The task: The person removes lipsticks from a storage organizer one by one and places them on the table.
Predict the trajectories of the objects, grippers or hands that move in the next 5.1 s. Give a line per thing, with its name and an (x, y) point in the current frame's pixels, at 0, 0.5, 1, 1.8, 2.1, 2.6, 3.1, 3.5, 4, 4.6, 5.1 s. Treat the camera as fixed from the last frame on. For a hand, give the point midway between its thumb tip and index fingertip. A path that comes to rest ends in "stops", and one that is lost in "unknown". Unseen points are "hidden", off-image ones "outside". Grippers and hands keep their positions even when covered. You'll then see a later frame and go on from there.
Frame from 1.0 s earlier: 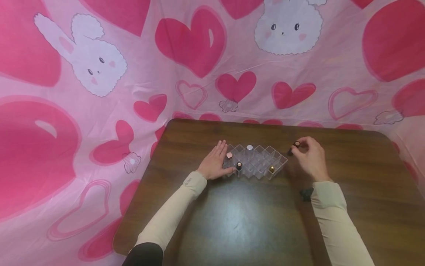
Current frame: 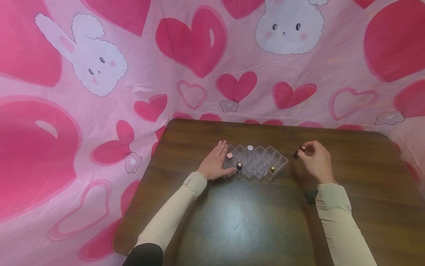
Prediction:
right hand: (305, 149) (302, 152) (301, 154) (300, 154) (300, 155) (300, 154) (299, 154) (299, 154) (299, 152) (300, 144) (292, 146)

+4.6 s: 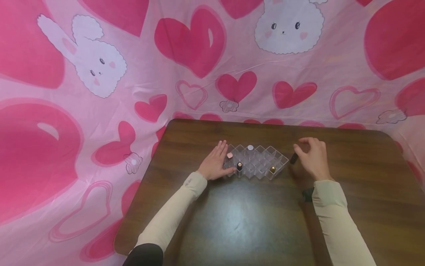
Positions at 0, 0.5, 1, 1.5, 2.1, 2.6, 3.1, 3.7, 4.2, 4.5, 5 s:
right hand: (300, 144) (292, 146) (281, 159) (276, 169) stops

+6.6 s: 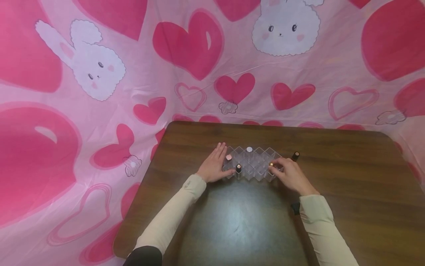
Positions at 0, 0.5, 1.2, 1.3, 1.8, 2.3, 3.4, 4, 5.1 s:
gold lipstick: (271, 166) (270, 169) (271, 169) (271, 169) (272, 168) (272, 166) (275, 162) (276, 161) (282, 161)
right hand: (271, 169) (270, 171) (272, 173) (272, 173) (273, 171) (273, 170) (276, 164) (277, 163) (283, 163)

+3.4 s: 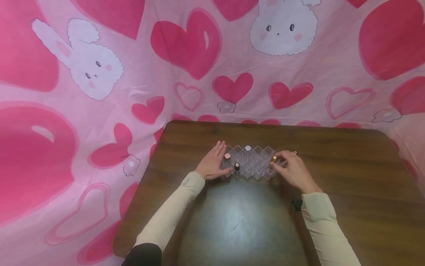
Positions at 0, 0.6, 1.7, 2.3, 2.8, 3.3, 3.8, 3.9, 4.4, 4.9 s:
gold lipstick: (273, 161) (274, 160) (281, 159) (289, 158) (297, 155) (306, 151) (311, 150) (312, 150) (315, 150) (316, 151)
right hand: (274, 163) (275, 162) (282, 162) (290, 160) (298, 157) (307, 154) (313, 152) (314, 152) stops

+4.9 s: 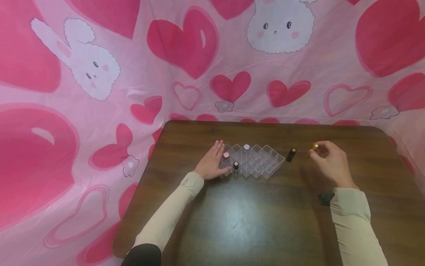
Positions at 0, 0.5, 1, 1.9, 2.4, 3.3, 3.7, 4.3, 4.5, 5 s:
gold lipstick: (314, 149) (314, 150) (312, 151) (310, 155) stops
right hand: (315, 150) (315, 150) (314, 152) (312, 156) stops

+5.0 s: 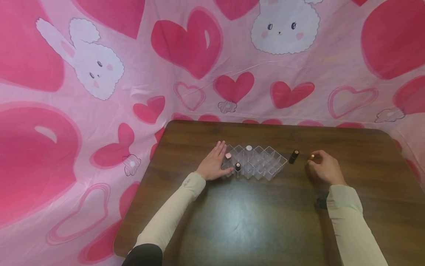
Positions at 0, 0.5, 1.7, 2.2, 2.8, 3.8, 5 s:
right hand: (313, 159) (313, 158) (315, 143) (306, 137) (287, 139) (262, 146) (250, 150)

